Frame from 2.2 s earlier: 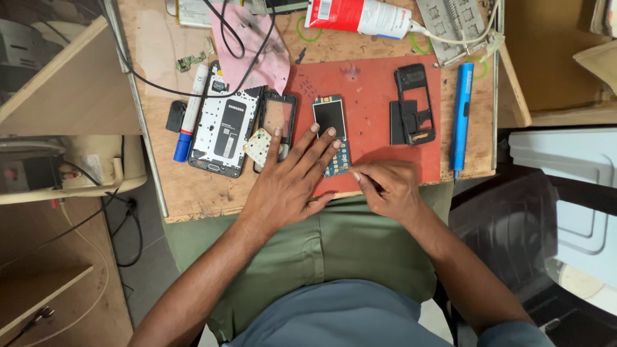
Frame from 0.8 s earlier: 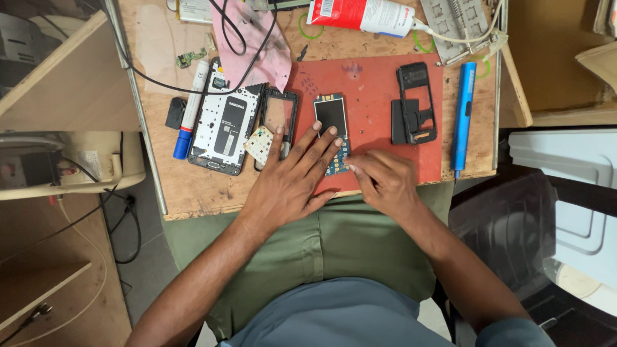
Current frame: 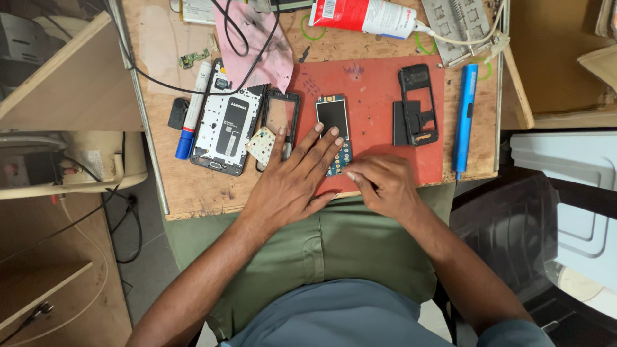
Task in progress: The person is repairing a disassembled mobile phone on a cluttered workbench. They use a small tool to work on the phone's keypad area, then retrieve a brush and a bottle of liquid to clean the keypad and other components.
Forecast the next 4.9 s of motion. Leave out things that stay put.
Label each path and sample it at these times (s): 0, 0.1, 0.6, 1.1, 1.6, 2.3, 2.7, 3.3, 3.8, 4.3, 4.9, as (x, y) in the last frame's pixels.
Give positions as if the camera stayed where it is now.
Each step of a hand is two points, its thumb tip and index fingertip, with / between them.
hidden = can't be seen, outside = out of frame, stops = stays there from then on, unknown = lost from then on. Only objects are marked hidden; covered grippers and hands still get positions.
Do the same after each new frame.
small thin metal tool: (346, 173) (348, 166) (347, 170) (359, 155) (355, 157) stops
left hand: (338, 196)/(336, 140) (337, 196)/(337, 140) (336, 195)/(335, 140) (336, 197)/(338, 156) (336, 197)/(340, 161) stops
right hand: (355, 168)/(350, 165) (356, 165)/(351, 161) (355, 168)/(352, 164) (364, 156)/(363, 150) (358, 154)/(357, 151) (357, 153)/(356, 150) (363, 154)/(355, 150) (359, 152)/(357, 149) (358, 153)/(357, 151) (351, 148)/(350, 143) (357, 151)/(356, 148)

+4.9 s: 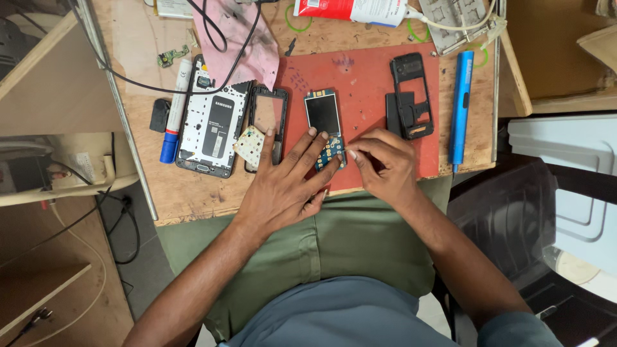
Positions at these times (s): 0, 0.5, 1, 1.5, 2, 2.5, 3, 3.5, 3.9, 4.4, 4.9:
left hand: (323, 191)/(334, 159) (321, 190)/(330, 162) (322, 191)/(326, 155) (323, 192)/(327, 146) (323, 194)/(326, 147) (323, 194)/(326, 145) (322, 193)/(326, 145) (321, 189)/(333, 149) stops

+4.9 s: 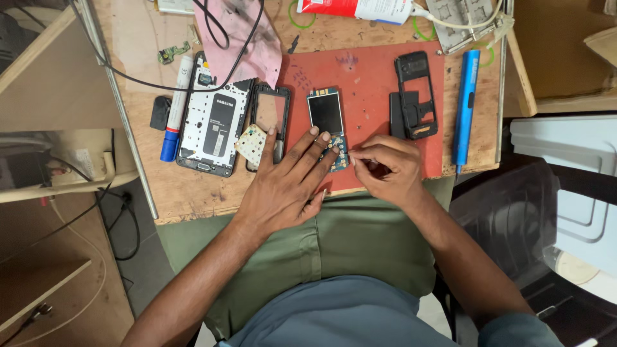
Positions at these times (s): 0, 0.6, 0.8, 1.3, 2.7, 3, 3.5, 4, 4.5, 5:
left hand: (324, 190)/(331, 149) (320, 194)/(329, 152) (320, 191)/(330, 153) (320, 192)/(328, 151) (316, 193)/(327, 147) (314, 191)/(324, 151) (312, 189)/(315, 159) (318, 193)/(323, 161) (320, 196)/(320, 165) (324, 198)/(331, 165)

